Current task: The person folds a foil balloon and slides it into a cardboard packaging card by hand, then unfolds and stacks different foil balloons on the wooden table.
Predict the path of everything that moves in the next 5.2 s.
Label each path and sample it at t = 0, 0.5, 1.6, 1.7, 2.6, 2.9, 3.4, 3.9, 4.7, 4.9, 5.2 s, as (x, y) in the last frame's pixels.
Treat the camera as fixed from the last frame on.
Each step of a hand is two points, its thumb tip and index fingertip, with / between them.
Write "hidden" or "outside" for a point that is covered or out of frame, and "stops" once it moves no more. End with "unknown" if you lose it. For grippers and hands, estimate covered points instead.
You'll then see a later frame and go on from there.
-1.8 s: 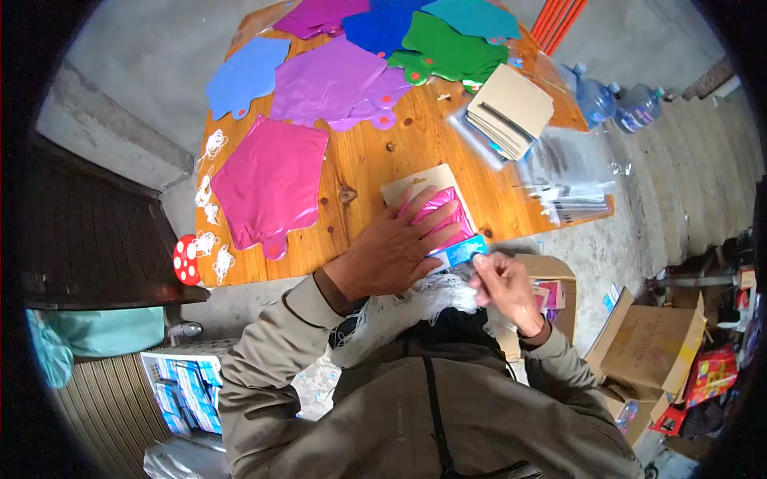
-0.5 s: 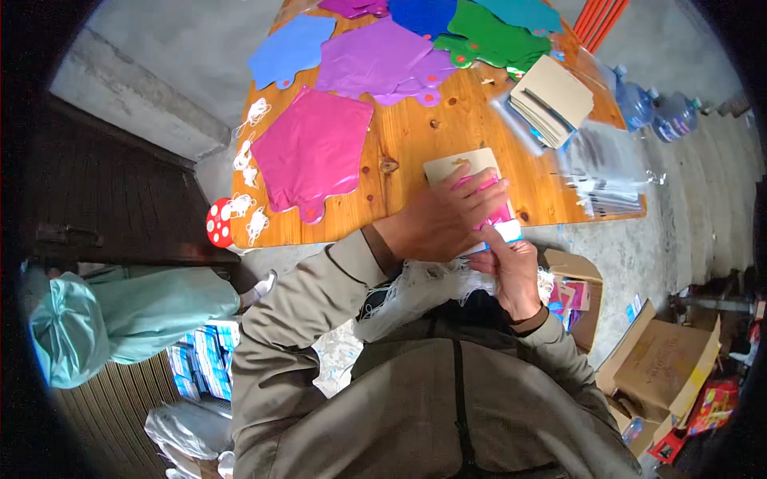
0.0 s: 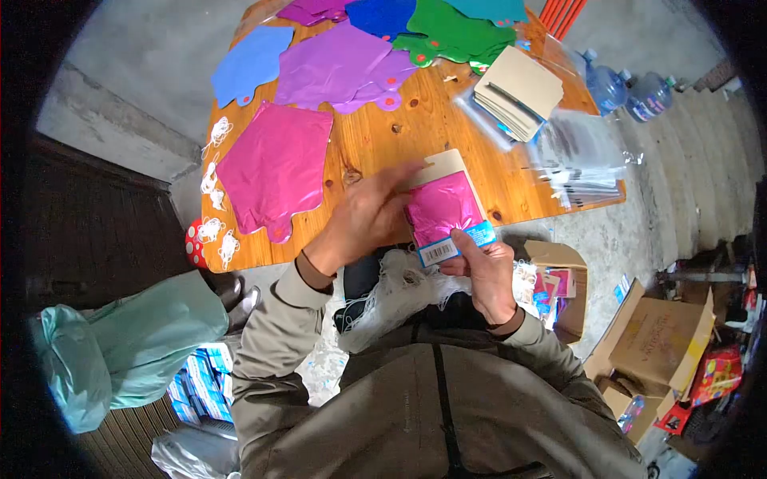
cardboard card with folded pink foil balloon: (445, 208) (439, 208) (441, 206) (440, 206) (442, 208) (444, 208) (440, 200) (441, 206) (481, 237) (488, 239) (509, 227)
clear plastic packaging bag: (576, 144) (576, 144) (576, 144) (576, 144) (576, 144) (576, 144) (576, 144) (579, 155) (413, 156) (410, 150) (415, 149)
left hand: (399, 195)/(414, 161) (390, 211)/(393, 205) (394, 244)/(404, 226) (395, 243)/(405, 226) (399, 249)/(419, 215) (400, 238)/(418, 210) (538, 170)/(544, 161) (555, 165)/(558, 161) (426, 178)/(420, 169) (409, 174)/(408, 158) (396, 186)/(401, 172)
right hand: (456, 232)/(449, 238) (456, 232)/(449, 240) (458, 230)/(452, 242) (458, 231)/(452, 241) (456, 234)/(448, 242) (456, 235)/(447, 239) (454, 233)/(445, 249) (458, 233)/(446, 251) (501, 263)/(494, 272) (509, 264)/(501, 273) (526, 257)/(521, 260)

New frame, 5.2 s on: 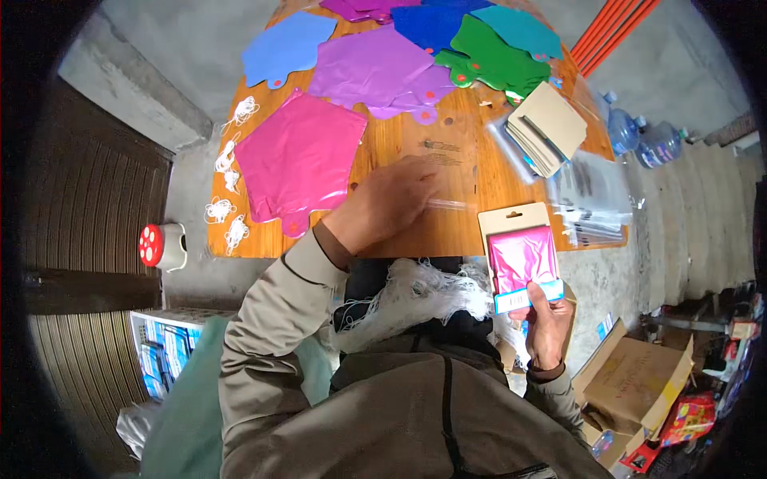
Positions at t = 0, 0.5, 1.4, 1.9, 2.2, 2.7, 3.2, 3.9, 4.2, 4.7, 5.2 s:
cardboard card with folded pink foil balloon: (521, 256) (517, 257) (533, 254) (502, 261) (496, 259) (488, 258) (489, 252) (481, 247) (480, 246) (479, 247) (473, 248)
left hand: (422, 201)/(428, 188) (428, 192)/(432, 185) (449, 197)/(449, 187) (480, 208)/(476, 204) (479, 213)/(479, 209) (477, 214)/(475, 208) (473, 224)/(478, 217) (458, 231)/(463, 223) (449, 230)/(455, 218) (475, 217)/(474, 212) (478, 217)/(478, 213)
right hand: (533, 286)/(527, 289) (530, 287)/(523, 289) (543, 289)/(531, 295) (513, 289)/(504, 293) (508, 287)/(499, 292) (502, 284)/(495, 287) (500, 282)/(492, 288) (489, 272)/(481, 277) (490, 272)/(481, 278) (489, 272)/(480, 280) (481, 274)/(472, 280)

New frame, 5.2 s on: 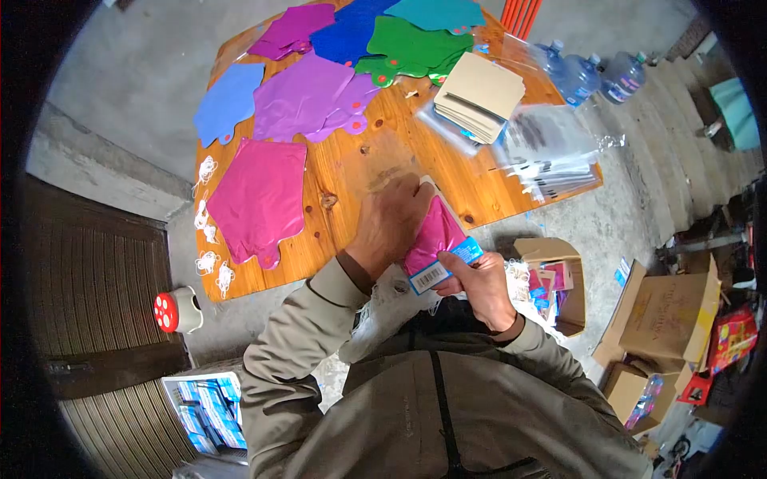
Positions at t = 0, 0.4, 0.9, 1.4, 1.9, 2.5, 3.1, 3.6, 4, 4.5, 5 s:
cardboard card with folded pink foil balloon: (428, 234) (422, 236) (426, 236) (425, 229) (430, 210) (437, 203) (435, 199) (442, 197) (447, 189) stops
clear plastic packaging bag: (388, 177) (380, 185) (388, 182) (397, 178) (409, 167) (420, 163) (425, 173) (435, 175) stops
left hand: (422, 203)/(420, 200) (418, 199)/(418, 194) (428, 207)/(423, 204) (410, 224)/(412, 216) (413, 225)/(414, 214) (407, 217)/(405, 210) (439, 232)/(443, 219) (436, 223)/(433, 202) (436, 243)/(421, 211) (429, 232)/(420, 212) (430, 231)/(423, 215)
right hand: (443, 256)/(437, 265) (438, 257)/(433, 264) (440, 256)/(434, 263) (441, 250)/(437, 259) (443, 238)/(438, 247) (451, 231)/(445, 237) (448, 232)/(445, 239) (454, 225)/(460, 226) (460, 220)/(464, 222) (459, 224)/(467, 226) (474, 216)/(491, 212)

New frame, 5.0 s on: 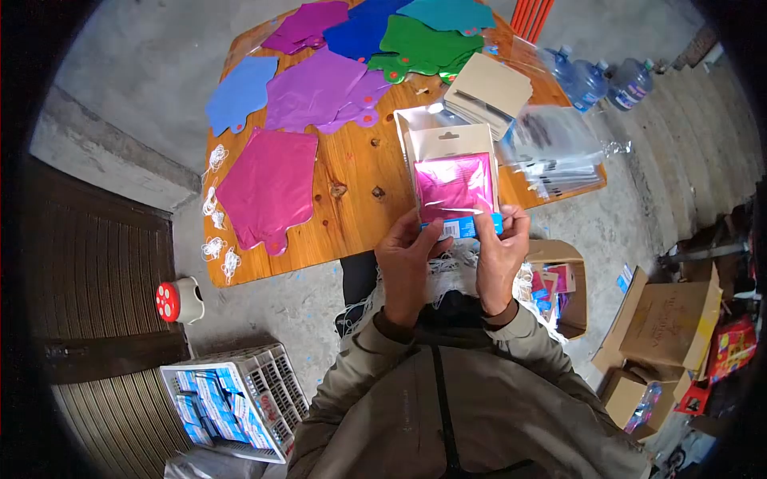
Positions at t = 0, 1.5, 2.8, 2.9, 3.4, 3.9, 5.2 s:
cardboard card with folded pink foil balloon: (454, 181) (447, 194) (440, 197) (440, 199) (424, 226) (409, 247) (409, 248)
clear plastic packaging bag: (449, 166) (446, 180) (438, 185) (438, 188) (423, 218) (408, 241) (407, 245)
left hand: (438, 221)/(432, 205) (427, 229)/(428, 235) (420, 241)/(429, 243) (420, 242)/(426, 238) (408, 274)/(413, 272) (402, 285)/(408, 283) (407, 289)/(409, 287)
right hand: (481, 207)/(497, 205) (472, 218)/(472, 241) (460, 225)/(470, 240) (457, 229)/(468, 245) (443, 256)/(450, 272) (430, 273)/(434, 291) (440, 282)/(437, 292)

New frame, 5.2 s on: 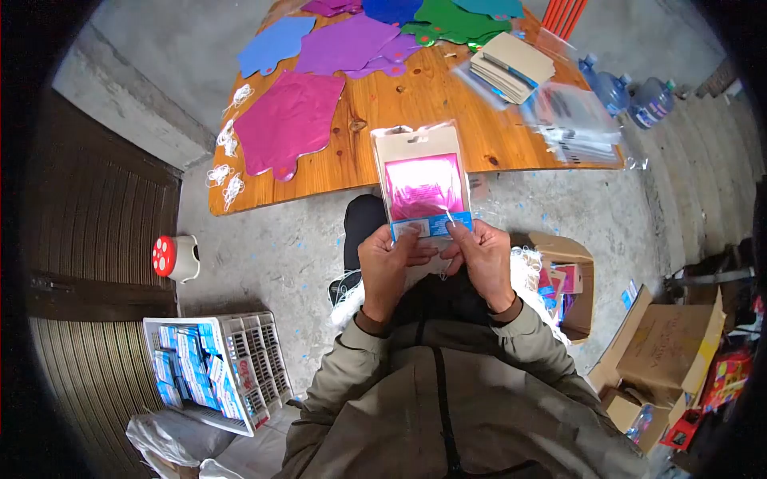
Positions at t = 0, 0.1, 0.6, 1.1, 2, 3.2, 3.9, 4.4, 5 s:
cardboard card with folded pink foil balloon: (423, 184) (422, 186) (423, 188) (432, 198) (411, 227) (426, 199) (418, 188) stops
clear plastic packaging bag: (422, 181) (421, 183) (422, 184) (431, 194) (409, 221) (425, 195) (418, 185) stops
left hand: (416, 229)/(418, 229) (416, 227)/(417, 224) (416, 230)/(421, 225) (389, 248)/(381, 230) (360, 151)/(378, 163) (421, 258)/(403, 214) (422, 241)/(402, 216) (400, 235)/(390, 213) (388, 230)/(393, 231)
right hand: (452, 224)/(448, 238) (451, 225)/(449, 241) (451, 230)/(447, 243) (457, 232)/(452, 231) (444, 250)/(439, 247) (453, 232)/(447, 234) (442, 220)/(433, 226) (433, 228)/(430, 226) (427, 239)/(423, 237)

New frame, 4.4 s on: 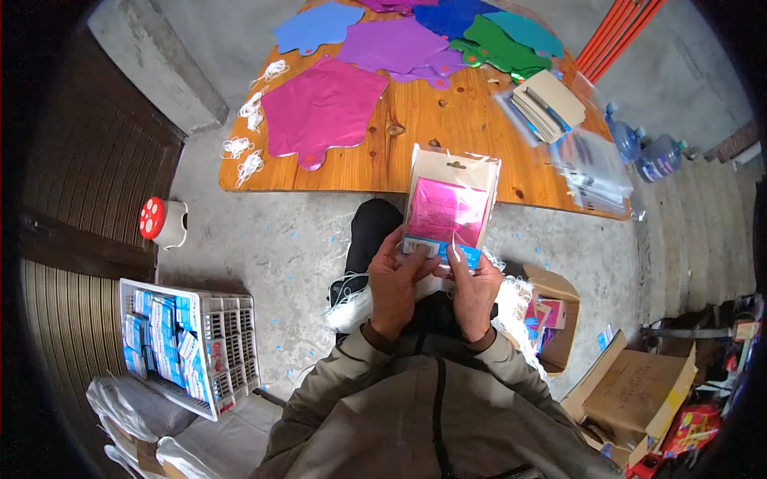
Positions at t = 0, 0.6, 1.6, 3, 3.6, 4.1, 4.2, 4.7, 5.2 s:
cardboard card with folded pink foil balloon: (448, 207) (445, 206) (437, 200) (457, 217) (463, 208) (443, 161) (439, 154) (447, 129) (442, 122)
clear plastic packaging bag: (448, 205) (445, 205) (437, 200) (457, 217) (463, 208) (443, 162) (439, 156) (448, 133) (442, 125)
left hand: (420, 249)/(412, 225) (409, 241)/(413, 243) (419, 247)/(424, 249) (421, 257)/(426, 254) (429, 248)/(432, 246) (416, 200)/(412, 197) (418, 196)/(414, 194) (426, 174)/(423, 147) (443, 170)/(457, 145)
right hand: (454, 248)/(450, 245) (447, 258)/(441, 254) (457, 255)/(452, 262) (495, 164)/(486, 180) (496, 163)/(485, 164) (491, 137)/(477, 127) (467, 166)/(455, 153) (465, 139)/(463, 138) (532, 75)/(532, 72)

